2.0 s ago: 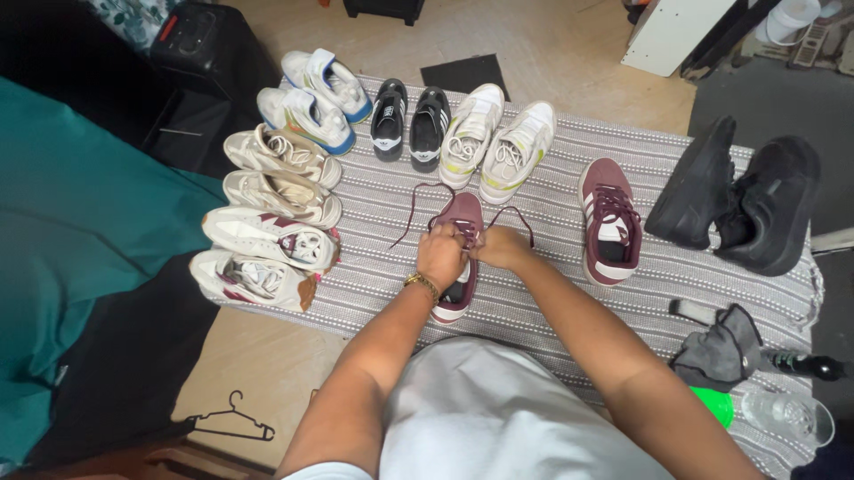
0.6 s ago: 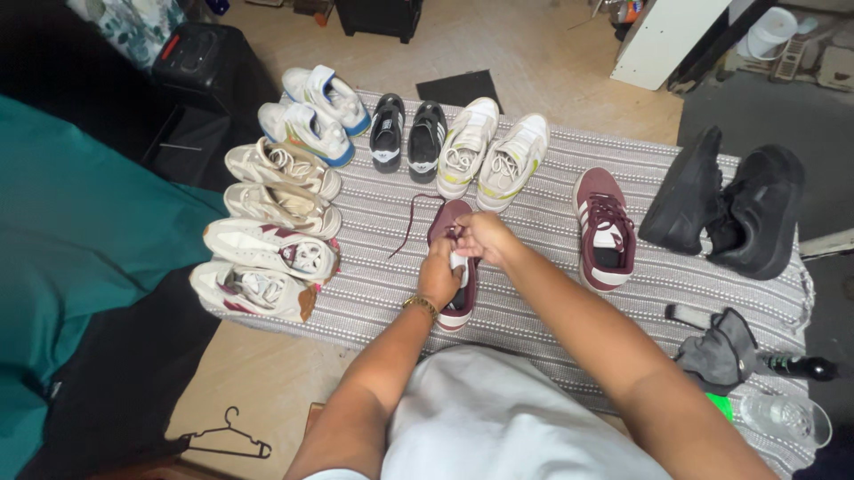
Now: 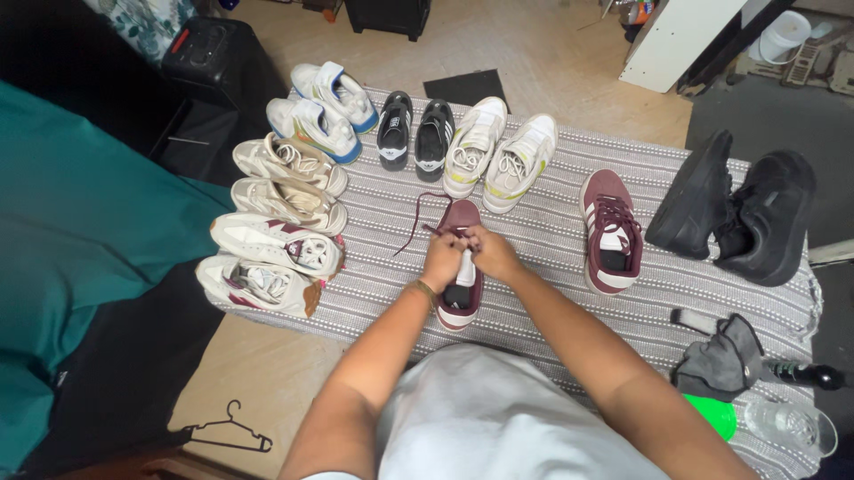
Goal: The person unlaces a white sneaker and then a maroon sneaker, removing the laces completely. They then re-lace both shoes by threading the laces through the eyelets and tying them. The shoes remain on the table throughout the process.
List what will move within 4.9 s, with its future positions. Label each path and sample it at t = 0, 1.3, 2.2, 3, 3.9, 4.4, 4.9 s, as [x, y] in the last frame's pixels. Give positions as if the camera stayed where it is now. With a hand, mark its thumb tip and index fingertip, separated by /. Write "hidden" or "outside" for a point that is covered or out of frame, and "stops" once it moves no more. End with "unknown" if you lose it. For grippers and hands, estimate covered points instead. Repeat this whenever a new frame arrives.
maroon shoelace: [456, 235] [469, 234] [453, 235] [463, 249] [470, 247] [469, 230] [476, 232]
left hand: [465, 239]/[467, 241] [474, 240]/[471, 242] [444, 222]/[453, 234] [501, 223]/[498, 227] [473, 221]/[471, 222] [511, 174]/[512, 156] [521, 177]/[524, 179]
right hand: [467, 252]/[464, 233] [473, 269]/[473, 237] [471, 270]/[466, 244] [471, 247]/[467, 239] [474, 252]/[472, 230] [470, 238]/[474, 243] [470, 229]/[476, 225]

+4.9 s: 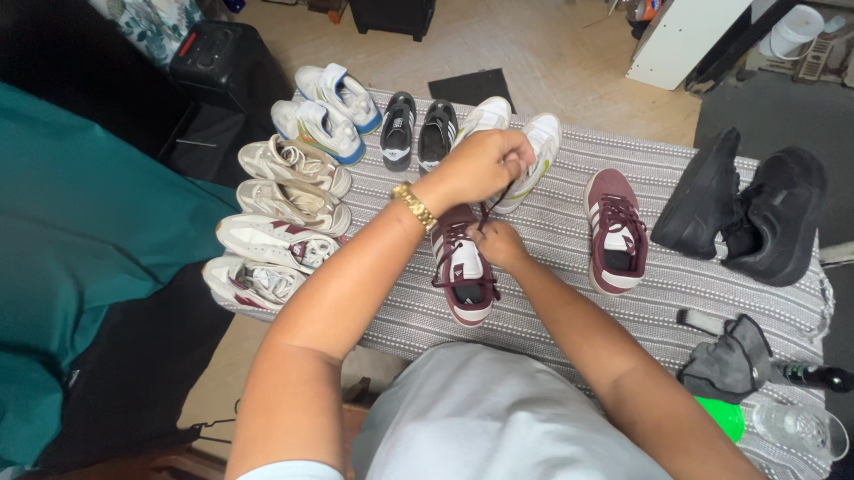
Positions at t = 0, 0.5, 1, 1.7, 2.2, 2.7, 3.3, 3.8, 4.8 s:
maroon shoelace: [472, 229] [476, 231] [477, 220] [459, 224] [457, 230] [451, 229] stops
left hand: [516, 173]/[520, 176] [444, 239]/[452, 235] [453, 250]/[454, 237] [449, 252]/[442, 234] [451, 252]/[444, 240] [449, 253]/[442, 241] [442, 240]/[444, 235] [448, 232]/[450, 233] [451, 243]/[455, 237]
right hand: [469, 227]/[475, 223] [572, 112]/[560, 123] [597, 92]/[598, 83] [457, 243]/[455, 237] [451, 248]/[451, 234] [444, 245]/[446, 233] [445, 239]/[443, 240] [451, 228]/[453, 231] [426, 200]/[432, 200]

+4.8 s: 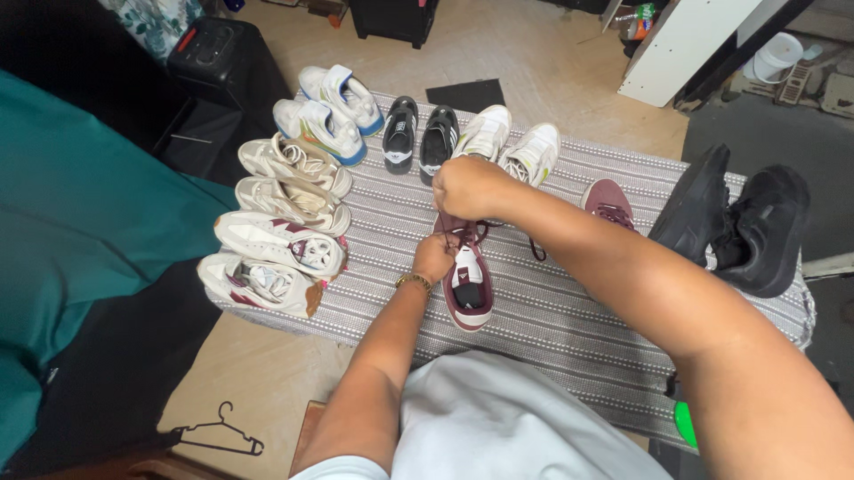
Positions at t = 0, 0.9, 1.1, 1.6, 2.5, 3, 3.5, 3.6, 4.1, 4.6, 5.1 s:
left hand: [456, 247]/[460, 241] [452, 241]/[452, 240] [442, 235]/[444, 237] [455, 260]/[445, 243] [456, 237]/[456, 236] [447, 202]/[449, 195] [458, 242]/[452, 232] [455, 244]/[450, 227] [443, 245]/[448, 230] [448, 243]/[450, 241] [449, 233]/[442, 236]
right hand: [440, 202]/[445, 203] [498, 67]/[502, 61] [499, 128]/[510, 110] [458, 256]/[453, 248] [465, 246]/[468, 223] [461, 251]/[475, 218] [456, 233]/[464, 237] [454, 230]/[464, 234] [479, 130]/[490, 159] [462, 164]/[460, 173] [463, 256]/[455, 240]

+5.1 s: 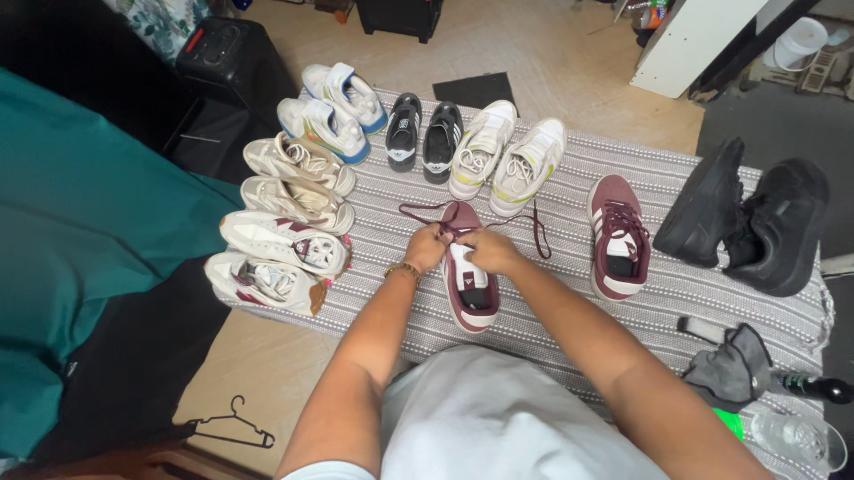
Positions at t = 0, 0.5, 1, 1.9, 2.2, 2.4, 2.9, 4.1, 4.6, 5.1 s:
maroon shoelace: [459, 232] [457, 234] [462, 237] [493, 233] [473, 237] stops
left hand: [451, 236]/[445, 239] [461, 251]/[451, 244] [452, 263]/[444, 249] [472, 241]/[472, 239] [470, 237]/[473, 242] [448, 225]/[454, 228] [472, 253]/[464, 247] [457, 212]/[461, 212] [466, 243]/[470, 233] [476, 245]/[478, 247]
right hand: [465, 259]/[458, 243] [460, 249]/[461, 246] [465, 198]/[470, 202] [566, 101]/[553, 116] [479, 251]/[477, 243] [484, 251]/[483, 243] [477, 243]/[476, 242] [480, 253]/[478, 245] [476, 240]/[479, 241] [478, 251]/[483, 243]

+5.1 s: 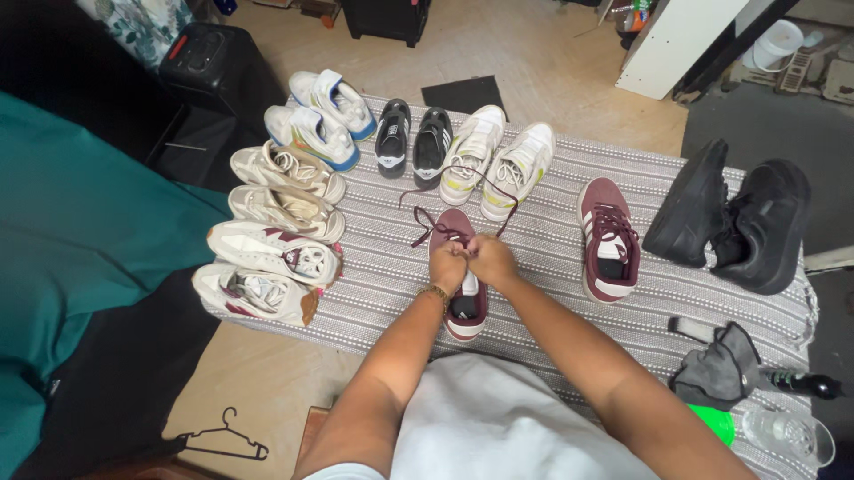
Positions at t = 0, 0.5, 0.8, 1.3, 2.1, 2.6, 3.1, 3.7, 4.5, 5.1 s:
maroon shoelace: [458, 237] [459, 238] [447, 242] [456, 240] [441, 244] [465, 238] [445, 238] [445, 238] [458, 232] [481, 230]
left hand: [465, 249]/[468, 251] [436, 200]/[441, 208] [310, 97]/[321, 99] [395, 227]/[385, 223] [435, 254]/[437, 247] [444, 249]/[446, 245] [438, 251]/[441, 242] stops
right hand: [468, 255]/[473, 247] [482, 255]/[480, 243] [472, 254]/[477, 246] [536, 219]/[544, 212] [446, 251]/[447, 246] [481, 228]/[488, 212] [459, 224]/[458, 219] [453, 232]/[449, 226] [488, 140]/[483, 150] [451, 251]/[453, 242]

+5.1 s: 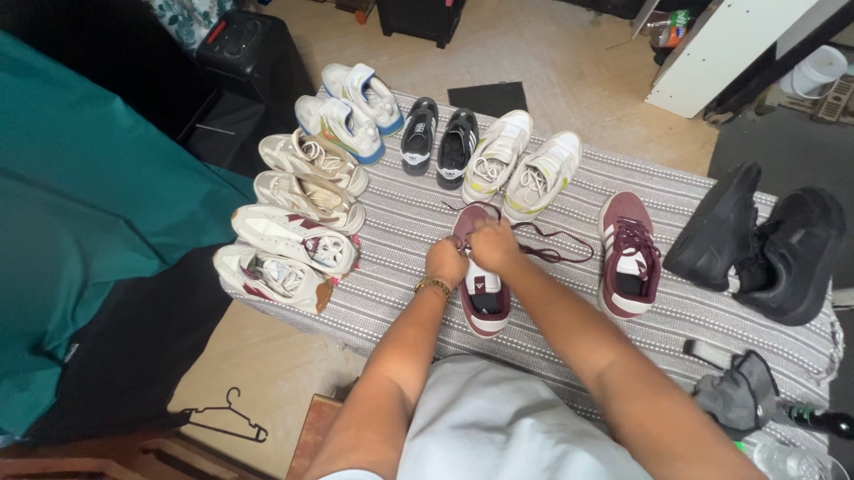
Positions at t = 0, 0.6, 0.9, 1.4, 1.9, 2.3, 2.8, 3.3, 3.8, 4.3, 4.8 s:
maroon shoelace: [507, 233] [488, 238] [524, 239] [495, 243] [486, 240] [482, 238] [475, 243] [489, 239] [478, 239] [482, 241] [488, 244]
left hand: [462, 253]/[460, 244] [463, 252]/[464, 244] [477, 249]/[484, 238] [480, 241]/[482, 239] [467, 239]/[463, 226] [499, 258]/[488, 251] [491, 248]/[485, 256] [443, 182]/[448, 195] [454, 200]/[459, 204] [494, 255]/[488, 248] [489, 251]/[484, 252]
right hand: [475, 251]/[477, 242] [485, 218]/[492, 227] [551, 205]/[565, 199] [497, 261]/[490, 241] [493, 249]/[492, 248] [479, 235]/[481, 236] [487, 236]/[479, 227] [499, 258]/[490, 239] [487, 244]/[488, 246] [491, 238]/[487, 240] [493, 265]/[495, 245]

